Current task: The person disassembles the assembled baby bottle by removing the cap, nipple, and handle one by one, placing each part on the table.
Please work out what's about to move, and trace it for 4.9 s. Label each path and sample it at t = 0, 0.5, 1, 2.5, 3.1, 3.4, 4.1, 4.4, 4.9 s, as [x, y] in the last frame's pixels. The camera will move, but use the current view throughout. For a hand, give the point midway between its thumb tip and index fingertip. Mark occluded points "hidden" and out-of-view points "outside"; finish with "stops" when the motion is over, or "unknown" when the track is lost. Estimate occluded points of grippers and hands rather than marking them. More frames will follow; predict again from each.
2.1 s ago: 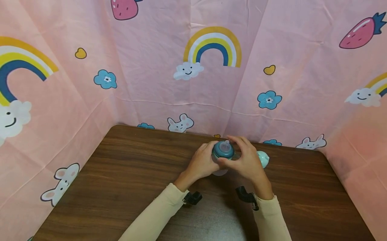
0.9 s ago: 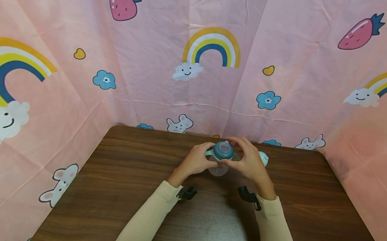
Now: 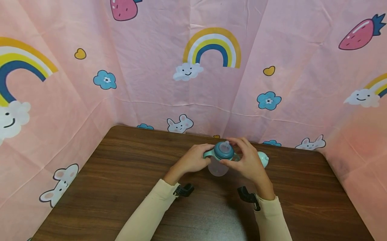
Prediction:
left hand: [207, 152] [208, 151] [217, 153] stops

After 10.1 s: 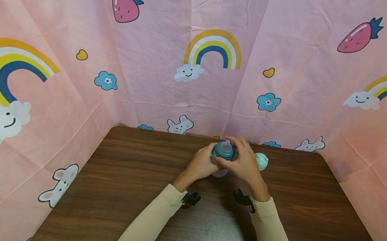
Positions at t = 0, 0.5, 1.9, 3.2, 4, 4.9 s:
teal collar with clear nipple: [225, 149] [225, 149] [226, 147] [234, 144] [240, 142] [242, 144]
right hand: [215, 148] [216, 148] [218, 147] [226, 144] [232, 142] [235, 143]

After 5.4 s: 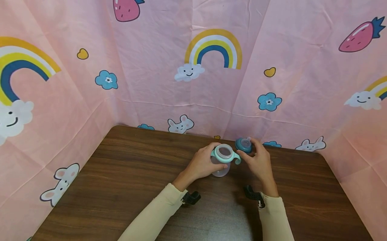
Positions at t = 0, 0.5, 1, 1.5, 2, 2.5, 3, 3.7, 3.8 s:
teal collar with clear nipple: [244, 145] [244, 147] [243, 149] [243, 152] [242, 154] [241, 156] stops
right hand: [236, 144] [237, 147] [238, 149] [237, 152] [235, 153] [232, 156] stops

